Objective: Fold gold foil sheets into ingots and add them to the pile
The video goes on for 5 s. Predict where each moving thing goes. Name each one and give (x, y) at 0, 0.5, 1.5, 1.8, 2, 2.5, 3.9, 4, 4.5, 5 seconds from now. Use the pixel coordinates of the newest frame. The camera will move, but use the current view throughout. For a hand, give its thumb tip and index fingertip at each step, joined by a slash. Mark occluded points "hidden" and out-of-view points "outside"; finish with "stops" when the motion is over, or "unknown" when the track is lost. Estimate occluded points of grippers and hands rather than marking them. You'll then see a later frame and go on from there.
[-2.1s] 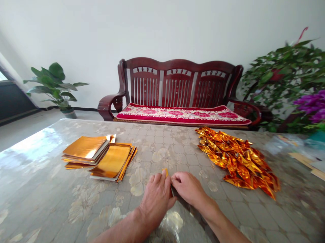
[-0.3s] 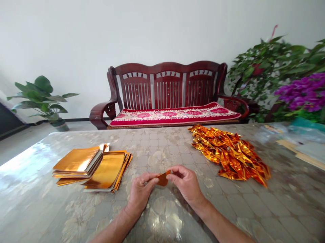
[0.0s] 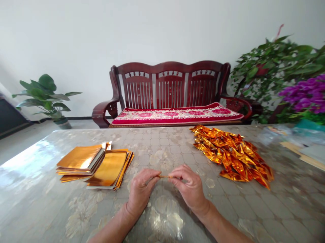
folded gold foil sheet: (163, 176) (164, 175) (165, 171) (164, 169) (163, 169) (167, 175) (165, 179) (165, 180) (165, 176) (165, 175)
left hand: (157, 176)/(160, 173) (155, 172)/(157, 172) (153, 169)/(154, 172) (154, 170)/(154, 164) (153, 169)/(151, 158) (164, 176)/(165, 176) (163, 178)/(164, 183) (164, 179)/(165, 182) (160, 176)/(162, 178) (161, 175)/(161, 178)
right hand: (169, 176)/(169, 178) (172, 175)/(172, 178) (173, 171)/(175, 171) (174, 171)/(174, 172) (173, 173)/(172, 175) (169, 176)/(168, 178) (170, 176)/(168, 179) (171, 176)/(168, 180) (171, 177)/(166, 177) (170, 177)/(165, 176)

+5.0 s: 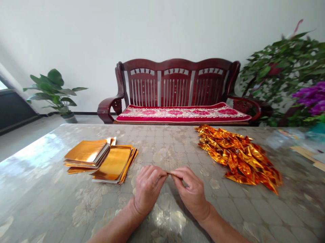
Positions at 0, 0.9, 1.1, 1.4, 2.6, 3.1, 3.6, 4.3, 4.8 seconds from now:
folded gold foil sheet: (169, 173) (170, 176) (170, 176) (169, 176) (169, 188) (170, 190) (173, 187) (171, 190) (172, 190)
left hand: (165, 173)/(165, 176) (167, 175)/(169, 177) (166, 175)/(169, 177) (166, 175)/(167, 178) (171, 174)/(168, 175) (173, 176)/(169, 177) (170, 179)/(171, 174) (166, 176)/(170, 177) (167, 176)/(169, 179)
right hand: (175, 175)/(169, 174) (174, 175)/(173, 167) (174, 176)/(172, 167) (170, 178)/(168, 170) (174, 176)/(172, 178) (176, 175)/(175, 179) (176, 172)/(175, 176) (175, 176)/(174, 179) (175, 176)/(174, 180)

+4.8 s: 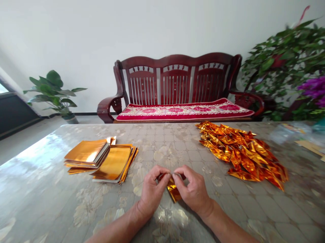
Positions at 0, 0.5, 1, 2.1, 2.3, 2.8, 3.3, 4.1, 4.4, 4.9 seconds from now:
folded gold foil sheet: (174, 188) (174, 189) (167, 174) (172, 166) (172, 166) stops
left hand: (168, 174)/(169, 177) (168, 175)/(168, 179) (165, 168)/(162, 169) (170, 176)/(173, 177) (169, 176)/(172, 178) (168, 178)/(170, 182) (168, 181)/(170, 184) (164, 185)/(167, 188) stops
right hand: (176, 174)/(175, 178) (175, 174)/(175, 179) (173, 174)/(172, 170) (174, 177)/(175, 178) (173, 177)/(176, 180) (175, 177)/(175, 181) stops

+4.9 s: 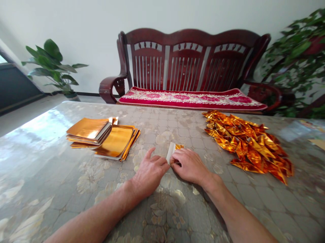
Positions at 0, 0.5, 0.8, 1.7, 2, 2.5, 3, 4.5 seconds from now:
left hand: (164, 168)/(168, 171) (166, 173)/(165, 173) (165, 171)/(166, 173) (165, 172)/(168, 174) (165, 173)/(168, 173) (166, 173)/(168, 173) (166, 175)/(169, 176) (167, 175)/(169, 176)
right hand: (175, 163)/(175, 166) (175, 163)/(174, 165) (175, 163)/(173, 164) (181, 166)/(174, 158) (179, 162)/(177, 161) (176, 158)/(176, 159) (175, 158)/(174, 159) (177, 155)/(178, 158)

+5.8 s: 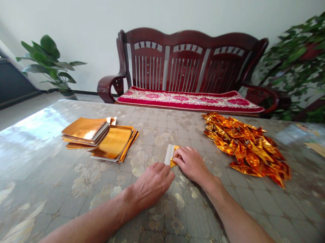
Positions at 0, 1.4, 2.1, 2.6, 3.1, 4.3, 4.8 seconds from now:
folded gold foil sheet: (172, 157) (174, 155) (172, 158) (171, 161) (173, 164) (174, 159) (174, 159)
left hand: (166, 179)/(168, 181) (175, 176)/(177, 170) (172, 167)/(178, 170) (156, 156)/(169, 149) (164, 155)/(172, 157) (168, 159)/(168, 161) (170, 156)/(172, 155)
right hand: (175, 158)/(177, 160) (179, 151)/(182, 150) (177, 160)/(174, 157) (176, 161)/(171, 158) (178, 162)/(169, 161) (180, 165)/(173, 163) (183, 162)/(177, 156)

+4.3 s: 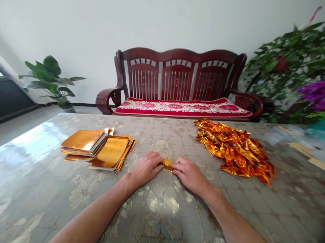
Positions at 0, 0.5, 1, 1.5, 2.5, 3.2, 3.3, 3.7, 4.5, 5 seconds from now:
folded gold foil sheet: (168, 165) (169, 165) (171, 166) (171, 164) (170, 172) (171, 177) (171, 178) (173, 183) stops
left hand: (163, 165)/(163, 167) (165, 162)/(166, 161) (163, 172)/(165, 171) (164, 165)/(164, 167) (170, 161)/(168, 174) (175, 164)/(172, 174) (173, 164)/(171, 176) (175, 169)/(174, 178) (175, 169)/(174, 178) (171, 166)/(170, 178)
right hand: (174, 170)/(168, 169) (177, 167)/(171, 162) (177, 167)/(177, 169) (181, 171)/(173, 166) (176, 162)/(172, 163) (177, 164)/(174, 167) (177, 164)/(174, 168) (176, 164)/(174, 170) (176, 164)/(174, 169) (175, 165)/(171, 167)

